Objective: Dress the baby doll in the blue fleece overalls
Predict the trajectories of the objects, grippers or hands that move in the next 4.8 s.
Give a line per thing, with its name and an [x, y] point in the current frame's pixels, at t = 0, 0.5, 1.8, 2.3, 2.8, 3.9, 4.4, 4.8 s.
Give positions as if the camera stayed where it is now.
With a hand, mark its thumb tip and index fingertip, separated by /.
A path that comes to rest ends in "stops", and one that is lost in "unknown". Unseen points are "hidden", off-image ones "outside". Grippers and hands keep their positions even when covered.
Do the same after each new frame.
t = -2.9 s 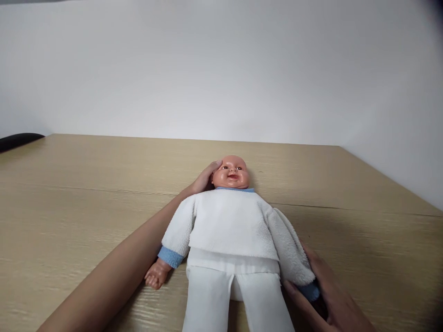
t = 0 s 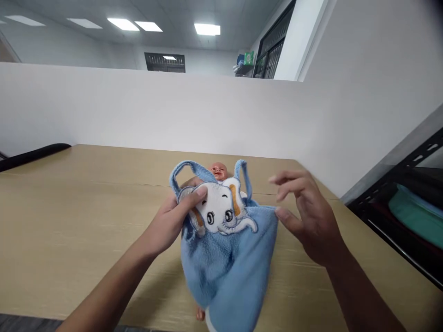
blue fleece overalls: [227, 247] [221, 221] [223, 212] [224, 213] [220, 217] [226, 204] [228, 256] [221, 268]
left hand: [208, 189]/[206, 199] [229, 162]/[225, 177] [214, 185]/[215, 179] [206, 204]/[207, 197] [204, 212]/[203, 204] [208, 197]/[211, 195] [217, 257]/[217, 249] [207, 254]/[209, 255]
right hand: [271, 209]/[277, 202] [238, 205]/[229, 186] [238, 209]/[235, 189] [224, 219]/[219, 205] [231, 226]/[221, 211] [234, 196]/[219, 187] [226, 248]/[226, 231] [222, 258]/[221, 252]

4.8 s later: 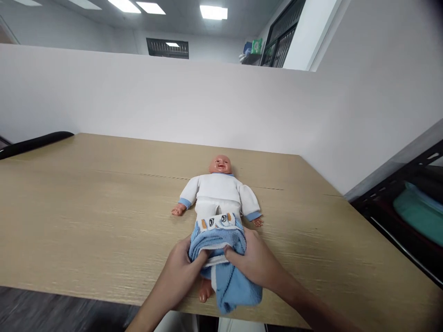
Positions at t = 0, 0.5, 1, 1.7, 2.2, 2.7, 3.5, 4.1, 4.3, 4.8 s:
blue fleece overalls: [224, 256] [221, 231] [226, 231] [220, 270] [217, 266] [218, 233] [227, 238] [231, 235] stops
left hand: [211, 243]/[212, 244] [210, 219]/[211, 213] [211, 218]/[213, 215] [201, 259]/[202, 253] [200, 253]/[198, 234] [198, 223]/[202, 215] [236, 224]/[225, 217] [223, 238]/[231, 227] [221, 240]/[221, 231] [227, 230]/[228, 229]
right hand: [225, 248]/[224, 242] [224, 224]/[223, 216] [227, 217]/[236, 220] [219, 252]/[220, 250] [221, 255]/[218, 230] [217, 237]/[213, 223] [244, 227]/[232, 214] [250, 230]/[233, 222] [250, 222]/[234, 217] [240, 232]/[233, 230]

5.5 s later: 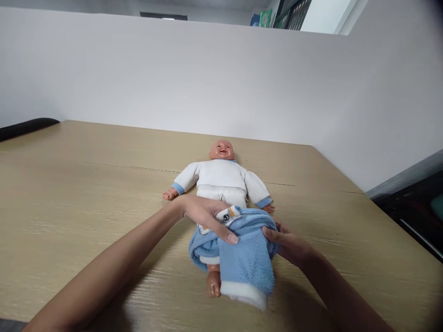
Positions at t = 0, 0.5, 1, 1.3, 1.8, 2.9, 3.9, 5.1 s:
blue fleece overalls: [237, 251] [238, 253] [240, 246] [236, 243] [237, 242] [244, 272] [237, 261] [222, 232]
left hand: [236, 250]/[233, 244] [221, 262]/[232, 251] [231, 249]/[238, 243] [216, 266]/[235, 251] [226, 260]/[239, 244] [234, 264]/[243, 241] [232, 272]/[242, 232] [203, 210]/[202, 212]
right hand: [260, 233]/[248, 230] [267, 258]/[249, 245] [266, 256]/[239, 235] [258, 235]/[239, 225] [248, 240]/[245, 224] [253, 283]/[257, 268] [243, 268]/[253, 249] [247, 205]/[246, 207]

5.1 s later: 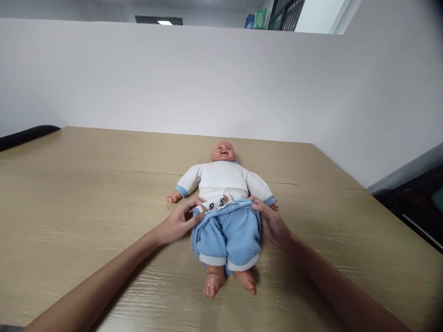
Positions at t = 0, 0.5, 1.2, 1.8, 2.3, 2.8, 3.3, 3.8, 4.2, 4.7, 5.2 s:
baby doll in white outfit: [224, 190] [224, 190] [224, 193] [226, 194] [225, 195] [225, 195] [226, 198] [223, 200] [224, 200] [220, 199] [218, 201]
blue fleece overalls: [227, 232] [227, 233] [227, 234] [226, 221] [226, 216] [225, 218] [226, 222] [222, 224] [226, 225] [220, 222] [216, 224]
left hand: [207, 212]/[206, 214] [207, 225]/[211, 212] [205, 212]/[205, 210] [210, 187]/[206, 192] [214, 180]/[211, 178] [213, 177]/[208, 176] [200, 189]/[197, 195] [197, 201]/[195, 204] [195, 186]/[193, 193] [193, 182]/[193, 185] [192, 196]/[191, 197]
right hand: [251, 205]/[249, 208] [248, 205]/[245, 204] [249, 205]/[251, 210] [249, 195]/[250, 199] [238, 187]/[239, 187] [243, 188]/[239, 191] [250, 189]/[242, 192] [248, 208]/[246, 206] [251, 196]/[245, 193] [250, 197]/[250, 200] [242, 221]/[238, 205]

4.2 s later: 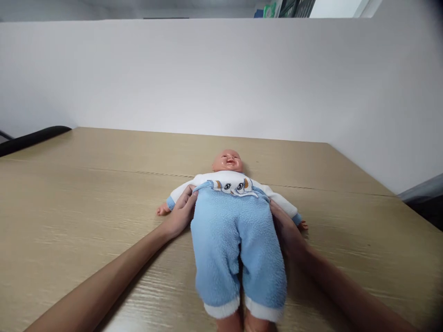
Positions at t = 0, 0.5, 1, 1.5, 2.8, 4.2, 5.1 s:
blue fleece overalls: [237, 234] [230, 231] [225, 233] [228, 229] [231, 235] [229, 234] [229, 240]
left hand: [202, 190]/[200, 197] [200, 186]/[199, 189] [199, 201]/[198, 201] [200, 193]/[197, 197] [202, 186]/[200, 192] [197, 192]/[198, 193] [182, 189]/[187, 188]
right hand: [264, 202]/[256, 198] [264, 203]/[263, 207] [254, 230]/[250, 212] [264, 200]/[251, 192] [262, 203]/[260, 202] [189, 186]/[186, 187] [209, 179]/[199, 177]

